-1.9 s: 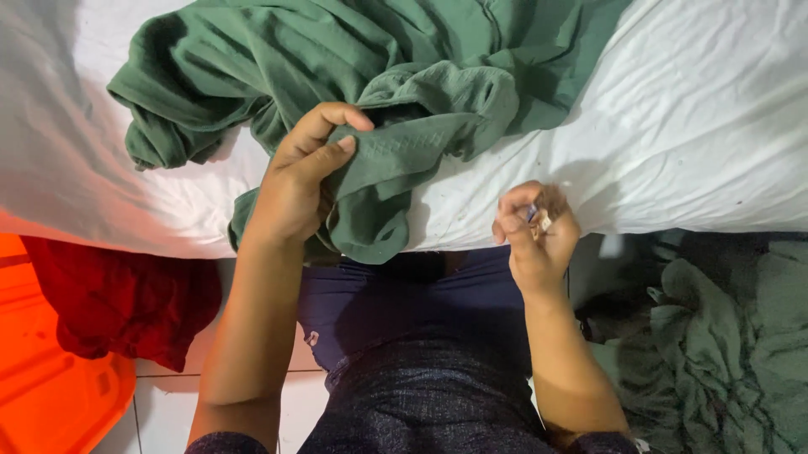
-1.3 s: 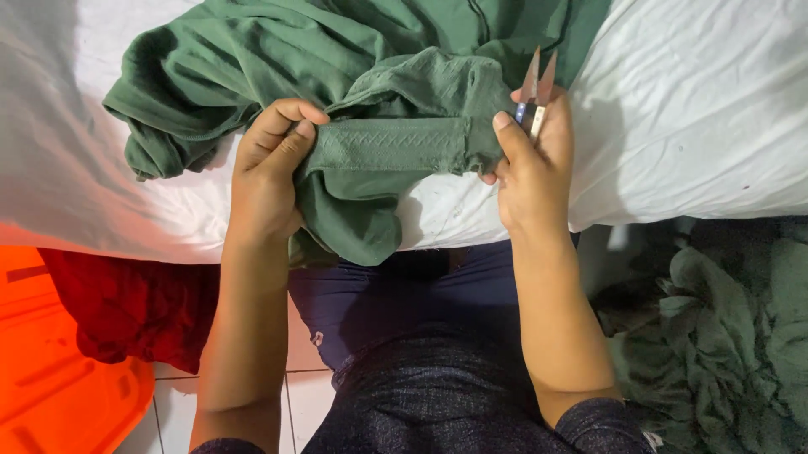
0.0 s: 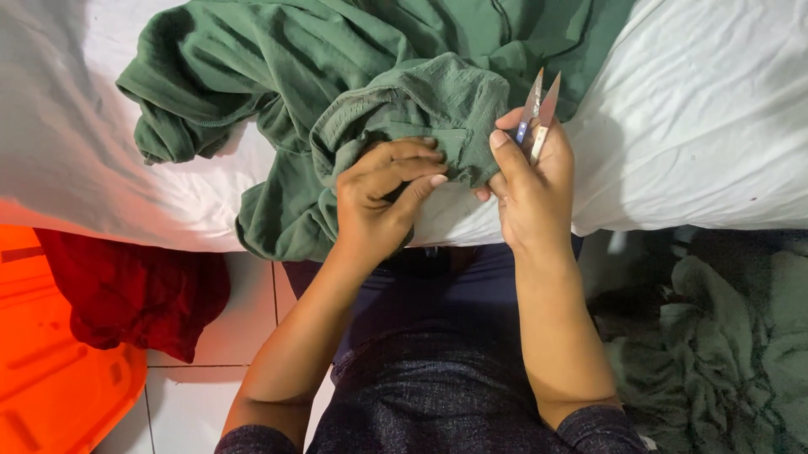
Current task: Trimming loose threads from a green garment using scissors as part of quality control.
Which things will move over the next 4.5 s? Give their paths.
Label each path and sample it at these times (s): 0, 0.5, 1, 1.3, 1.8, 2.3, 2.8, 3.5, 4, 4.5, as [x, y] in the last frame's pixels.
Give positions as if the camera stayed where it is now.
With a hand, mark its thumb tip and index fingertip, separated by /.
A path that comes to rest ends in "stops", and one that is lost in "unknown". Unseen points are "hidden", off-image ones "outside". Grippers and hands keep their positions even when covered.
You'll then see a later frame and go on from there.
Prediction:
thread snips: [534, 124] [523, 192] [455, 232] [452, 215] [451, 215] [511, 205] [502, 197] [507, 164] [489, 185] [500, 198]
left hand: [446, 174]/[444, 169] [424, 170]/[429, 183] [424, 179]/[430, 197] [425, 179]/[434, 199] [419, 181]/[428, 200] [442, 231]/[441, 242] [388, 218]/[389, 198] [431, 164]/[423, 147] [418, 156]/[415, 161] [423, 162]/[419, 160]
right hand: [496, 135]/[502, 126] [540, 183]/[501, 184] [462, 219]/[430, 230] [460, 200]/[428, 213] [459, 198]/[431, 218] [506, 214]/[487, 209] [468, 174]/[475, 159] [489, 149]/[484, 152] [458, 175]/[464, 175] [472, 186]/[476, 182]

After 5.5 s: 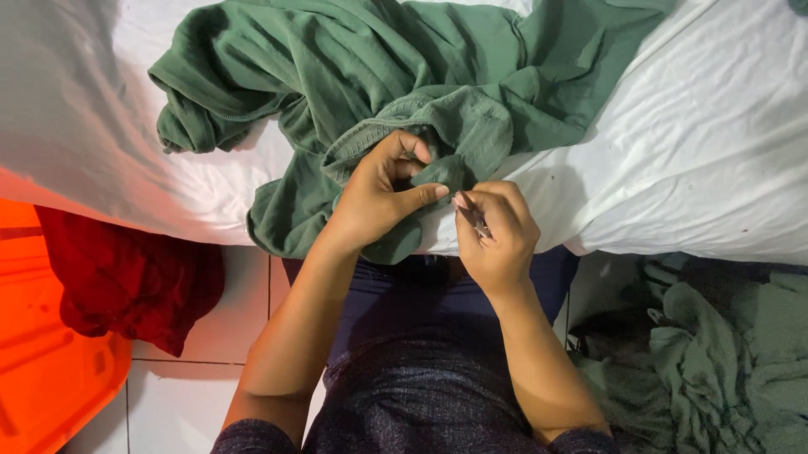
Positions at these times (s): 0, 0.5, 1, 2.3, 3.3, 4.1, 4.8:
thread snips: [477, 219] [466, 216] [484, 222] [509, 195] [558, 189] [533, 186] [530, 218]
left hand: [443, 188]/[429, 164] [439, 183]/[427, 162] [439, 182]/[426, 162] [440, 172]/[452, 162] [406, 195]/[391, 180] [419, 183]/[410, 157] [411, 214]/[394, 157]
right hand: [463, 192]/[461, 199] [464, 193]/[459, 197] [471, 196]/[468, 198] [492, 191]/[484, 196] [521, 190]/[526, 188] [510, 189]/[508, 184] [511, 189]/[515, 195]

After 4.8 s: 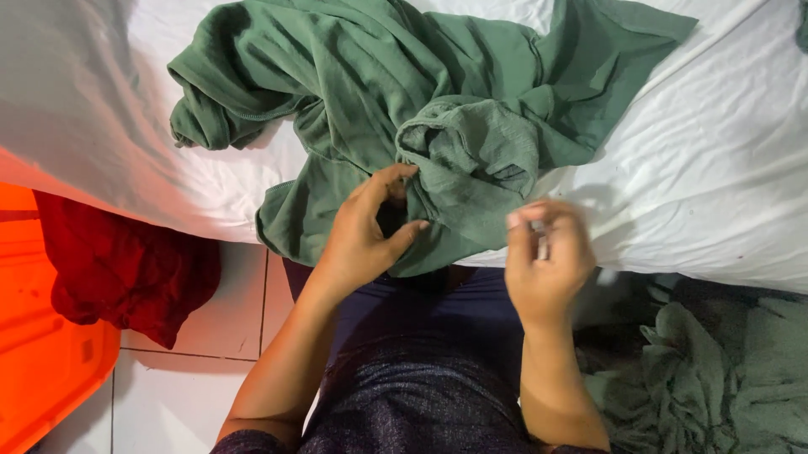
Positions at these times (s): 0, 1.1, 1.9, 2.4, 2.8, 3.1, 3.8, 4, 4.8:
thread snips: [540, 237] [499, 189] [519, 223] [483, 229] [498, 204] [496, 214] [489, 234] [495, 229] [524, 195]
left hand: [422, 225]/[410, 169] [427, 220]/[421, 183] [428, 216]/[418, 180] [451, 224]/[445, 188] [443, 220]/[452, 196] [450, 217]/[454, 201] [451, 223]/[449, 199] [442, 224]/[440, 192] [438, 220]/[433, 205]
right hand: [523, 208]/[527, 214] [463, 188]/[488, 163] [497, 205]/[492, 213] [467, 209]/[470, 211] [482, 194]/[479, 209] [481, 198]/[480, 213] [459, 218]/[472, 215] [473, 207]/[476, 217] [487, 199]/[495, 173]

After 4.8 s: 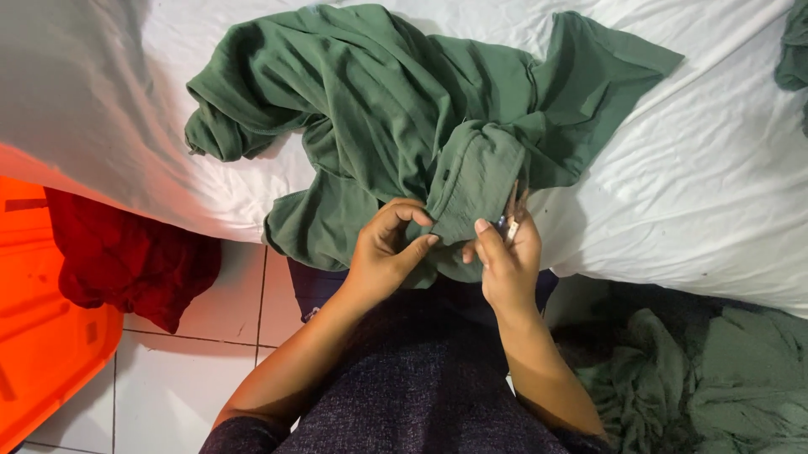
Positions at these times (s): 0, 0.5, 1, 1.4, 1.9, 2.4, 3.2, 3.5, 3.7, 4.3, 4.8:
thread snips: [511, 218] [528, 221] [498, 236] [509, 251] [487, 218] [516, 246] [468, 178] [535, 175] [500, 191] [509, 182] [535, 186]
left hand: [433, 236]/[429, 224] [424, 242]/[428, 206] [429, 213]/[418, 171] [457, 194]/[454, 166] [442, 200]/[442, 172] [441, 176]/[430, 147] [448, 200]/[447, 168] [441, 198]/[440, 164] [444, 201]/[443, 166] [453, 189]/[439, 160] [433, 189]/[452, 189]
right hand: [478, 220]/[487, 196] [487, 217]/[510, 214] [460, 235]/[478, 235] [484, 221]/[496, 231] [459, 193]/[465, 198] [484, 223]/[486, 219] [459, 176]/[470, 175] [517, 169]/[507, 186] [465, 177]/[480, 172] [493, 170]/[488, 177] [494, 176]/[524, 180]

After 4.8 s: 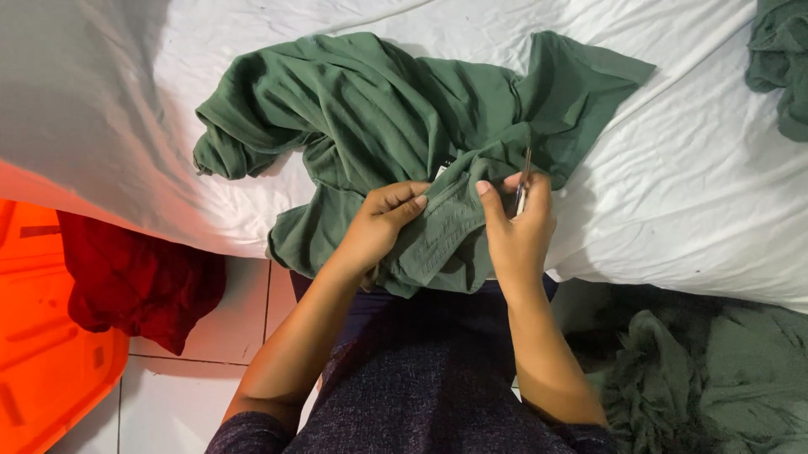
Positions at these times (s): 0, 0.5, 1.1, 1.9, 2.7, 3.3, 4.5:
thread snips: [523, 189] [506, 227] [514, 228] [470, 244] [475, 238] [443, 262] [518, 210]
left hand: [426, 196]/[445, 195] [418, 212]/[432, 196] [415, 225]/[430, 196] [420, 236]/[431, 200] [430, 216]/[427, 217] [423, 222]/[422, 225] [440, 246]/[436, 226]
right hand: [484, 182]/[512, 185] [472, 223]/[487, 225] [483, 222]/[491, 223] [456, 220]/[456, 227] [457, 236]/[448, 237] [450, 243]/[420, 259] [483, 206]/[503, 201]

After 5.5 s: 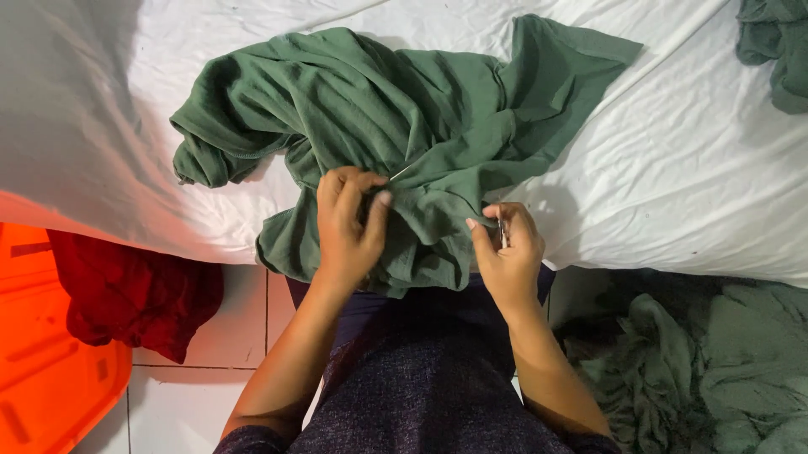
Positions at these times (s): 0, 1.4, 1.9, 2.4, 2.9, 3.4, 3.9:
thread snips: [502, 232] [454, 266] [476, 238] [456, 258] [488, 189] [463, 205] [469, 263]
left hand: [384, 189]/[382, 180] [401, 214]/[406, 211] [340, 185]/[355, 163] [399, 212]/[364, 178] [371, 194]/[382, 190] [377, 192]/[379, 169] [348, 169]/[387, 155]
right hand: [473, 218]/[487, 215] [423, 248]/[426, 244] [444, 228]/[457, 211] [434, 241]/[436, 243] [471, 186]/[476, 146] [448, 210]/[458, 194] [447, 264]/[444, 269]

